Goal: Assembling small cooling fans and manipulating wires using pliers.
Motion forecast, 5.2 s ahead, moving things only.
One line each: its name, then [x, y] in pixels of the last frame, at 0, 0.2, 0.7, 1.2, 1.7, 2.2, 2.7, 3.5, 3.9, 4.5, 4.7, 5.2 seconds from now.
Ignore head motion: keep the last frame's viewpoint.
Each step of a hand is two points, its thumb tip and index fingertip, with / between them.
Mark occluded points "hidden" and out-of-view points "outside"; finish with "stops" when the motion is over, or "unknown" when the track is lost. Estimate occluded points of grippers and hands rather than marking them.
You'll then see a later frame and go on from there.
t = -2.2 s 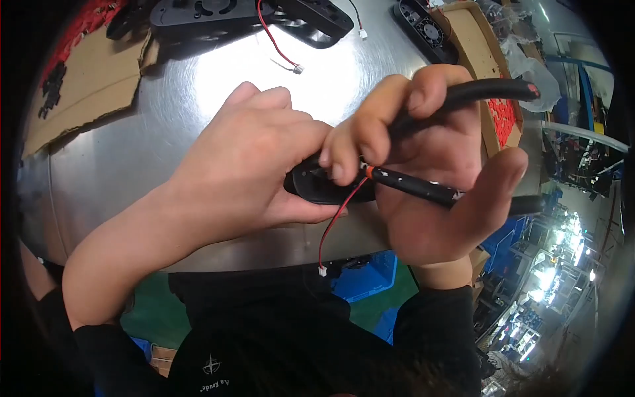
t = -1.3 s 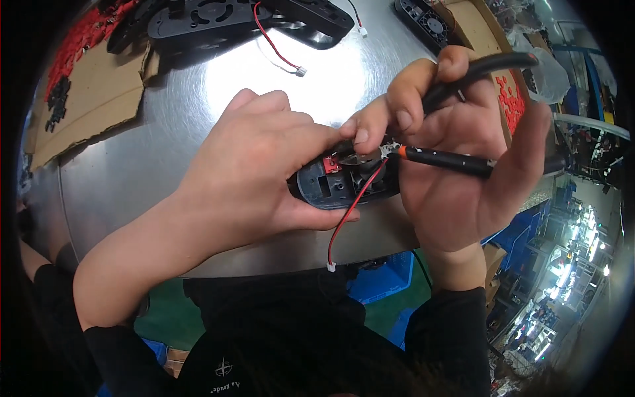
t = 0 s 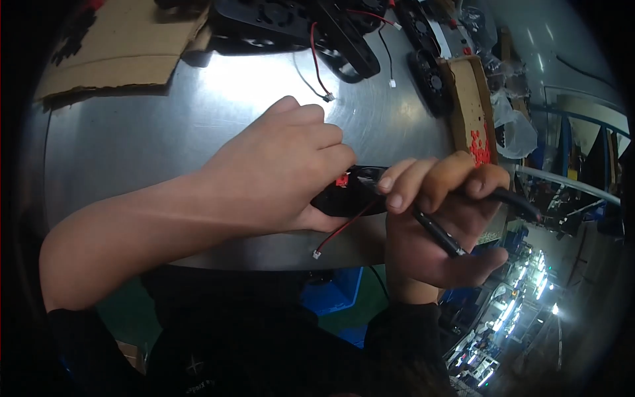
black-handled cutting pliers: [427, 203] [423, 199] [427, 175] [421, 190] [421, 202] [432, 189] [439, 197] [436, 205] [412, 201] [421, 207] [415, 205] [410, 212]
black oval fan housing with red switch and wire: [355, 191] [355, 193] [359, 191] [360, 192] [361, 191] [360, 192] [358, 184] [338, 194] [330, 200] [341, 194] stops
left hand: [337, 221]/[328, 171] [334, 218]/[335, 171] [334, 213]/[331, 169] [329, 209]/[330, 169] [328, 209]/[334, 167] [345, 213]/[327, 165] [342, 210]/[317, 169] [319, 222]/[289, 172] [309, 214]/[299, 178] [307, 214]/[287, 178] [307, 213]/[289, 180] [309, 213]/[300, 179]
right hand: [516, 281]/[480, 186] [516, 273]/[472, 174] [529, 209]/[431, 150] [528, 232]/[436, 170] [532, 258]/[446, 185] [524, 173]/[426, 172] [513, 184]/[434, 166] [539, 251]/[457, 151] [516, 293]/[432, 167] [525, 292]/[468, 180] [528, 281]/[457, 176] [520, 312]/[445, 182]

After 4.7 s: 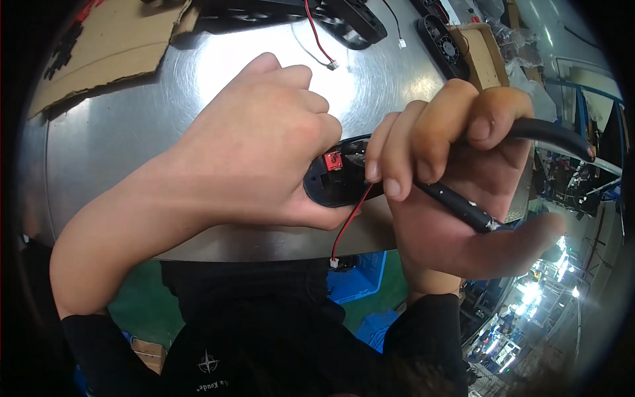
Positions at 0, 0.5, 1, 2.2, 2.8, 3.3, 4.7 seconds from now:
black-handled cutting pliers: [442, 171] [436, 178] [441, 175] [400, 97] [522, 107] [515, 184] [472, 177]
black oval fan housing with red switch and wire: [350, 172] [353, 173] [351, 180] [335, 66] [318, 137] [321, 147] [337, 157]
left hand: [320, 194]/[297, 158] [322, 193]/[309, 156] [331, 186]/[319, 152] [338, 112]/[338, 18] [302, 173]/[324, 102] [323, 187]/[310, 122] [326, 174]/[317, 116]
right hand: [572, 260]/[488, 131] [564, 298]/[476, 138] [558, 319]/[433, 164] [382, 55]/[365, 54] [612, 218]/outside [600, 298]/[557, 113] [594, 250]/[471, 156]

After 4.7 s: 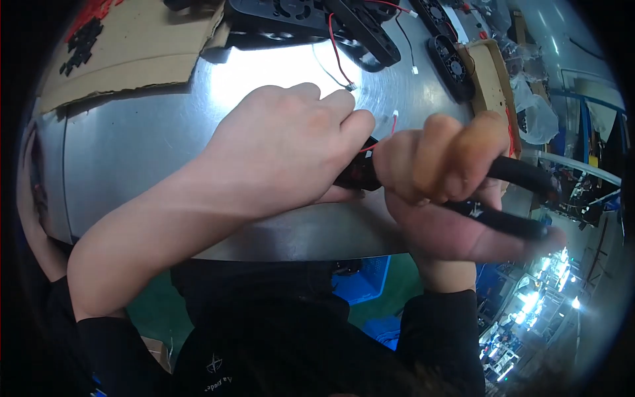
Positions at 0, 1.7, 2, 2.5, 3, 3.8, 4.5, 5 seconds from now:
black-handled cutting pliers: [466, 194] [469, 167] [460, 180] [466, 177] [462, 191] [454, 215] [470, 197] [457, 205]
black oval fan housing with red switch and wire: [352, 169] [366, 165] [368, 165] [371, 162] [372, 161] [360, 159] stops
left hand: [342, 184]/[336, 131] [338, 193]/[344, 131] [333, 191]/[346, 132] [330, 186]/[345, 128] [328, 179]/[337, 124] [329, 195]/[333, 140] [340, 189]/[333, 129] [341, 193]/[334, 128]
right hand: [573, 256]/[466, 177] [590, 227]/[496, 140] [576, 271]/[482, 157] [581, 267]/[495, 131] unknown

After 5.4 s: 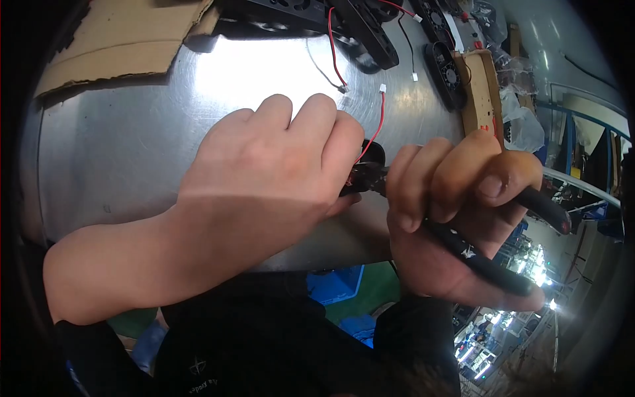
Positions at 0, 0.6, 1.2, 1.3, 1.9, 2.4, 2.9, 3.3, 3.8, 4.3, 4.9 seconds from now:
black-handled cutting pliers: [456, 220] [454, 224] [430, 277] [449, 260] [459, 227] [471, 264] [461, 160] [299, 240] [291, 198] stops
black oval fan housing with red switch and wire: [355, 169] [358, 169] [354, 167] [354, 167] [353, 168] [350, 181] [281, 103] outside hidden hidden hidden
left hand: [320, 198]/[327, 136] [309, 193]/[323, 140] [310, 198]/[320, 140] [318, 198]/[323, 141] [315, 199]/[327, 134] [321, 194]/[329, 147] [290, 118]/[275, 67] [276, 12]/outside unknown
right hand: [541, 328]/[501, 187] [533, 341]/[503, 196] [434, 376]/[404, 260] [468, 375]/[459, 245] [537, 324]/[505, 206] [490, 360]/[433, 263] [445, 262]/[425, 76] [286, 289]/[243, 215] [258, 268]/[233, 195] [261, 277]/[236, 199] [261, 273]/[242, 191]

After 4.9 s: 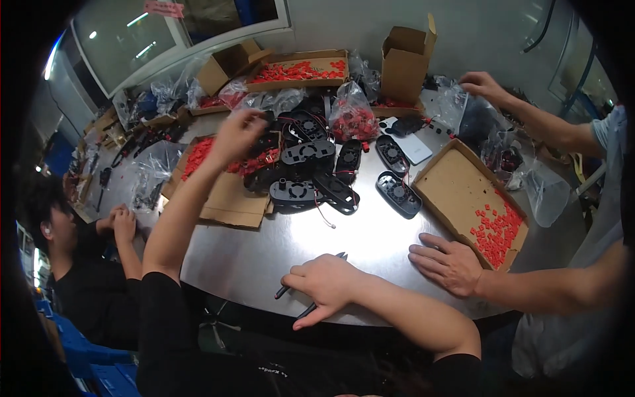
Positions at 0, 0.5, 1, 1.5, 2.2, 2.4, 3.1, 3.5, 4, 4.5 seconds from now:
dark oval fan housing with grille: [399, 195] [396, 193] [372, 133] [373, 174] stops
black oval fan housing with red wire: [295, 192] [295, 192] [295, 192] [290, 204] [177, 223] [157, 279] [177, 294] [252, 268] [286, 269] [282, 279]
small red plastic switch piece: hidden hidden hidden hidden hidden hidden [256, 234] [306, 262] [296, 266] [299, 270]
left hand: [256, 126]/[254, 115] [381, 196]/[391, 174] [365, 139]/[372, 123] [297, 186]/[287, 154] [226, 186]/[233, 192] [185, 268]/[204, 265] [212, 296]/[213, 273] [286, 277]/[284, 246] [267, 254]/[296, 233] [276, 269]/[293, 237]
right hand: [297, 325]/[291, 283] [296, 312]/[272, 262] [296, 312]/[270, 264] [298, 313]/[271, 265] [309, 296]/[285, 254] [285, 238]/[272, 226] [260, 238]/[252, 222] [306, 269]/[305, 253] [303, 273]/[302, 262] [300, 281]/[301, 269]

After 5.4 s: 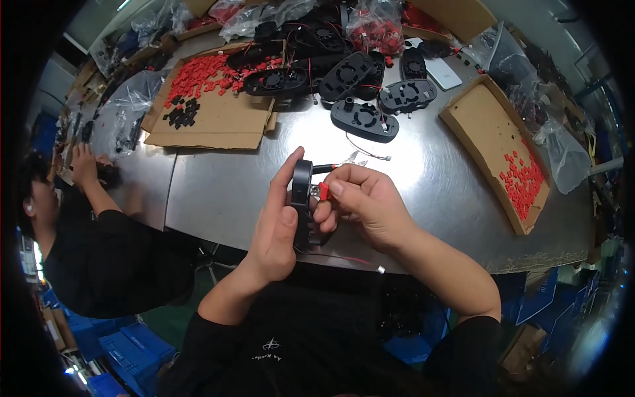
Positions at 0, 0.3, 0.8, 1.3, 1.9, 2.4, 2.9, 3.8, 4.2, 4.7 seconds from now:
black oval fan housing with red wire: [303, 205] [309, 205] [314, 211] [293, 214] [297, 225] [294, 223] [304, 212] [302, 212] [299, 209] [300, 206]
small red plastic switch piece: [323, 192] [326, 198] [326, 206] [304, 211] [305, 224] hidden hidden hidden hidden hidden
left hand: [287, 202]/[295, 150] [306, 212]/[294, 150] [326, 235]/[301, 159] [299, 232]/[298, 182] [300, 243]/[310, 193] [298, 242]/[311, 193] [310, 238]/[303, 203] [308, 230]/[298, 194] stops
right hand: [328, 182]/[320, 189] [330, 190]/[325, 187] [335, 199]/[327, 189] [320, 208]/[315, 208] [330, 223]/[320, 208] [316, 224]/[311, 213] [311, 206]/[309, 197] [234, 101]/[235, 100] [329, 141]/[325, 128] [393, 158]/[389, 153]

